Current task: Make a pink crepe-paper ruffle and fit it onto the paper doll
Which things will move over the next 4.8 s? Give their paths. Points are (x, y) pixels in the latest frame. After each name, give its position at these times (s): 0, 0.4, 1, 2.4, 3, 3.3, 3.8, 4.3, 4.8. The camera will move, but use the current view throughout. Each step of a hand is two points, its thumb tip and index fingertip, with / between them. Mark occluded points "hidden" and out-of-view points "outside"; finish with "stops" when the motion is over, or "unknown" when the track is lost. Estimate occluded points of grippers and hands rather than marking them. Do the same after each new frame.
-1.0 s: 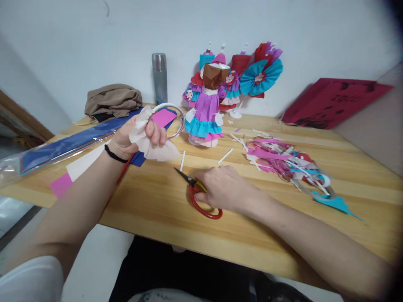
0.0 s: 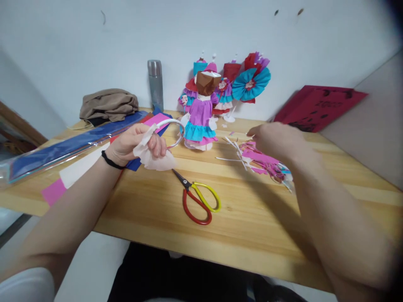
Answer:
pale pink crepe-paper ruffle: (153, 154) (173, 167) (184, 176) (203, 167) (202, 167) (203, 166) (207, 157) (204, 178) (190, 166)
thin roll of double-sided tape: (169, 133) (190, 149) (196, 160) (203, 148) (203, 147) (204, 147) (205, 144) (202, 158) (196, 150)
left hand: (148, 132)/(148, 149) (174, 159)/(173, 172) (186, 169)/(195, 169) (185, 147)/(183, 147) (179, 140)/(174, 141) (178, 136)/(174, 138) (181, 140)/(185, 140) (185, 148)/(185, 151) (181, 140)/(176, 143)
right hand: (247, 135)/(246, 138) (209, 144)/(195, 139) (201, 162)/(199, 169) (221, 151)/(218, 158) (219, 150)/(216, 158) (220, 150)/(217, 156) (222, 149)/(221, 153) (216, 160)/(216, 166) (207, 152)/(199, 152)

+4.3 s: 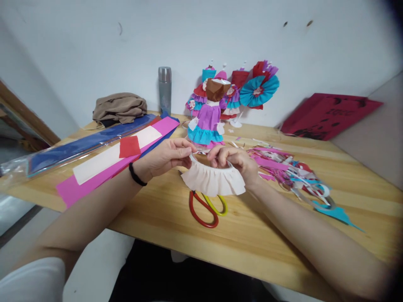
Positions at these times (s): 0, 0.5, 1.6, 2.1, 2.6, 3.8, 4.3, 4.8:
pale pink crepe-paper ruffle: (213, 180) (199, 168) (196, 162) (198, 161) (201, 169) (198, 163) (209, 152) (206, 128)
thin roll of double-sided tape: (211, 160) (205, 153) (208, 154) (209, 152) (207, 155) hidden hidden hidden
left hand: (196, 150)/(195, 153) (192, 142)/(186, 145) (197, 144)/(187, 148) (201, 153)/(198, 147) (198, 155)/(195, 158) (191, 147)/(184, 148) (196, 139)/(186, 142) (201, 119)/(193, 120)
right hand: (224, 163)/(225, 169) (215, 155)/(207, 154) (203, 162)/(200, 169) (204, 161)/(200, 169) (203, 163)/(199, 170) (207, 162)/(205, 169) (230, 147)/(239, 157) (231, 126)/(236, 133)

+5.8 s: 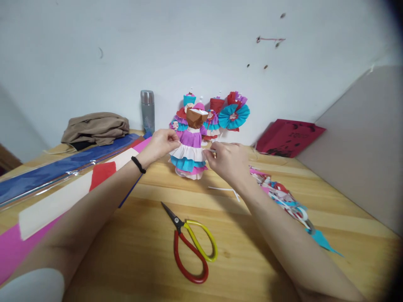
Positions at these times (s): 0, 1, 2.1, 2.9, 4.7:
thin roll of double-sided tape: (213, 154) (219, 164) hidden hidden hidden
right hand: (209, 150)/(212, 154) (217, 152)/(220, 160) (210, 149)/(211, 151) (210, 147)/(211, 151) (206, 150)/(208, 153)

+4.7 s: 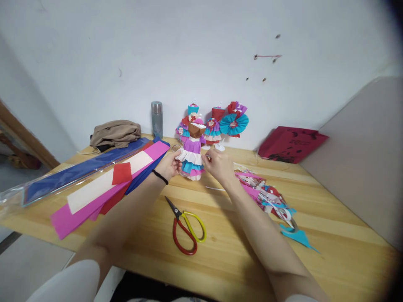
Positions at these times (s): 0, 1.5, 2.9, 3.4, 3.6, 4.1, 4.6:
pale pink crepe-paper ruffle: (190, 156) (191, 157) (201, 163) (200, 160) (200, 160) (201, 163) (200, 164)
right hand: (204, 155)/(206, 158) (204, 156)/(206, 159) (203, 159)/(205, 160) (209, 162)/(204, 163) (210, 162)/(205, 162) (214, 160)/(211, 161) (214, 162)/(214, 163)

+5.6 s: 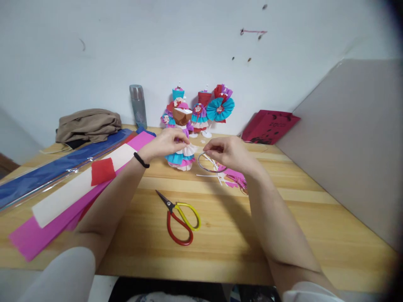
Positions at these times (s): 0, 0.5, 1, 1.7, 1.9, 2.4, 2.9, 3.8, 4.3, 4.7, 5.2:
scissors with red and yellow handles: (178, 216) (178, 216) (178, 216) (178, 216) (178, 216) (178, 216) (178, 216) (178, 216) (184, 211) (192, 202) (175, 179)
pale pink crepe-paper ruffle: (189, 150) (181, 148) (181, 146) (178, 146) (174, 147) stops
thin roll of double-sided tape: (212, 162) (206, 163) (211, 155) (213, 159) (206, 162) (203, 162) (195, 171) (166, 176) (151, 177) (153, 179) (158, 177)
left hand: (185, 145)/(189, 147) (181, 141)/(187, 138) (179, 162)/(171, 169) (166, 156)/(166, 154) (160, 153)/(161, 150) (151, 151)/(153, 157) (195, 164)/(198, 174) (159, 165)/(164, 171) (146, 161)/(150, 169) (147, 164)/(151, 171) (151, 163)/(155, 170)
right hand: (208, 153)/(204, 156) (204, 157)/(198, 160) (212, 147)/(206, 148) (210, 150)/(205, 151) (202, 155)/(197, 156) (198, 156)/(195, 156) (192, 162)/(190, 166) (183, 178)/(187, 183) (185, 215)/(171, 200) (200, 204)/(182, 197) (175, 164)/(162, 174)

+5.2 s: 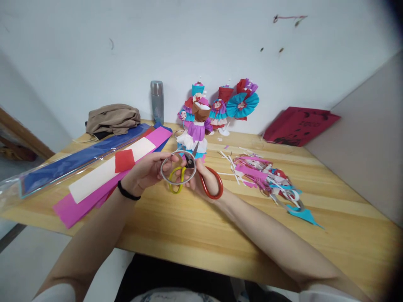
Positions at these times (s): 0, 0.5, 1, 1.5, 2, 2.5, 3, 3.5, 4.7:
scissors with red and yellow handles: (193, 171) (194, 167) (195, 166) (194, 165) (196, 165) (197, 165) (199, 166) (192, 171) (185, 202)
thin roll of double-sided tape: (178, 168) (179, 170) (178, 172) (179, 173) (178, 174) (176, 173) (174, 179) (161, 184) (178, 187)
left hand: (171, 154)/(176, 160) (176, 155)/(172, 165) (174, 157)/(175, 166) (176, 159)/(176, 168) (176, 159)/(176, 168) (174, 159)/(174, 167) (173, 164)/(173, 174) (157, 168)/(158, 177) (174, 174)/(166, 181)
right hand: (195, 156)/(180, 166) (201, 149)/(178, 162) (199, 147)/(181, 161) (196, 149)/(183, 163) (195, 151)/(188, 166) (198, 150)/(189, 166) (197, 149)/(190, 165) (189, 159)/(180, 171) (188, 187)/(182, 181)

